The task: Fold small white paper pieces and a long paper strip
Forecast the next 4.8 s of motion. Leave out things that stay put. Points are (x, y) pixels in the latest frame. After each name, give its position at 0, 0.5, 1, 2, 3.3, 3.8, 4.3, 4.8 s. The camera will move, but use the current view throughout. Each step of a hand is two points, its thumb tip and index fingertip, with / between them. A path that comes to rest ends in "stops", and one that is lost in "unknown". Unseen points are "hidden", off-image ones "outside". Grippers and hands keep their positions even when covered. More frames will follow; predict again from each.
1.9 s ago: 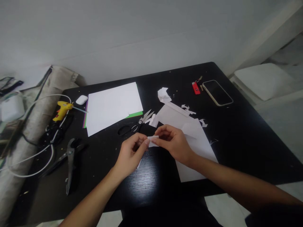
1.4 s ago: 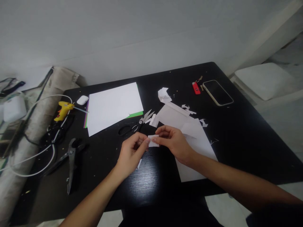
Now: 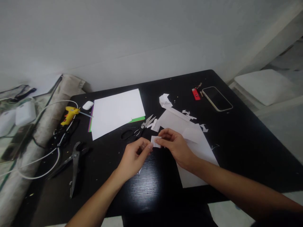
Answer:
small folded white paper piece: (156, 142) (153, 144) (153, 144) (152, 144) (150, 147) (150, 150) (149, 146) (151, 141)
left hand: (152, 144)/(151, 150) (148, 143)/(148, 142) (149, 142)/(149, 143) (149, 143)/(149, 147) (149, 140)/(143, 159) (150, 142)/(145, 155) (140, 135)/(138, 150) (152, 152)/(149, 134)
right hand: (153, 140)/(159, 137) (152, 143)/(155, 141) (156, 140)/(154, 141) (149, 148)/(151, 145) (150, 148)/(155, 156) (150, 150)/(156, 159) (150, 147)/(156, 156) (153, 139)/(152, 150)

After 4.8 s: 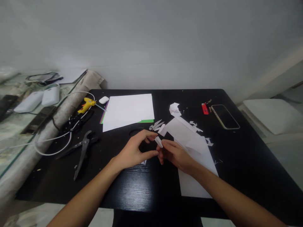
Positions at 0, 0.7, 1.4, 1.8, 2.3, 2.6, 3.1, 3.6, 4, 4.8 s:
small folded white paper piece: (159, 142) (156, 142) (155, 141) (157, 142) (157, 142) (157, 142) (158, 143) (156, 144) (141, 130) (143, 133)
long folded white paper strip: (143, 162) (143, 162) (143, 162) (143, 162) (143, 162) (143, 162) (143, 162) (143, 162) (137, 160) (152, 143)
left hand: (158, 152)/(158, 136) (157, 146)/(155, 137) (157, 146)/(154, 136) (158, 146)/(154, 136) (157, 146)/(154, 136) (155, 145)/(155, 139) (153, 143)/(156, 145) (156, 144)/(155, 143) (143, 128)/(140, 128) (146, 131)/(145, 135)
right hand: (162, 140)/(158, 151) (158, 145)/(154, 140) (160, 145)/(157, 141) (161, 142)/(161, 142) (159, 148)/(159, 140) (162, 145)/(158, 143) (163, 142)/(159, 142) (157, 149)/(163, 140) (144, 174)/(136, 165) (156, 146)/(158, 143)

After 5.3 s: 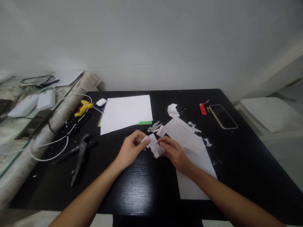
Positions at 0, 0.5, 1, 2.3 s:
small folded white paper piece: (148, 140) (150, 144) (151, 146) (152, 147)
long folded white paper strip: (156, 148) (157, 152) (155, 155) (156, 156)
left hand: (151, 140)/(147, 140) (153, 142)/(151, 144) stops
right hand: (160, 142)/(158, 144) (155, 145)/(156, 143) (156, 147)/(154, 147) (154, 149)/(152, 146)

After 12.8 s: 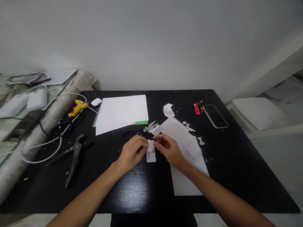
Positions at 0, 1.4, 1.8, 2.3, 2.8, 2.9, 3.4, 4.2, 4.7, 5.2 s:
long folded white paper strip: (151, 151) (152, 141) (150, 144) (151, 142) (150, 143) (150, 143) (150, 142) (150, 144) stops
left hand: (146, 145)/(147, 149) (143, 143)/(145, 138) (143, 141)/(147, 144) (149, 146)/(145, 136) (149, 148)/(146, 135) (147, 146)/(146, 135) (142, 139)/(139, 142) (144, 141)/(144, 136) stops
right hand: (154, 143)/(153, 140) (155, 142)/(160, 138) (154, 145)/(154, 143) (153, 146)/(157, 140) (152, 147)/(156, 143) (152, 147)/(155, 143) (153, 147)/(156, 145) (152, 150)/(151, 144) stops

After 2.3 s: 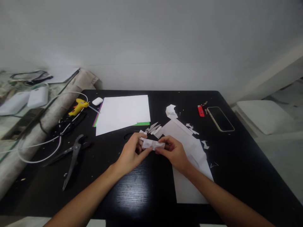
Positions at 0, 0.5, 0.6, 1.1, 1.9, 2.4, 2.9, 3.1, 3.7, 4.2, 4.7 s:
left hand: (150, 149)/(147, 138) (151, 150)/(148, 137) (149, 148)/(147, 137) (144, 141)/(140, 144) (146, 143)/(145, 138) (146, 144)/(148, 139) (145, 143)/(147, 139) (146, 145)/(146, 140) (147, 145)/(145, 147) (145, 143)/(144, 140) (142, 140)/(142, 137)
right hand: (155, 149)/(159, 142) (154, 150)/(158, 145) (153, 150)/(157, 146) (154, 149)/(158, 147) (153, 152)/(152, 146) (153, 151)/(152, 146) (153, 152)/(153, 147) (153, 152)/(154, 147) (154, 151)/(153, 149) (155, 151)/(155, 148) (156, 148)/(157, 145)

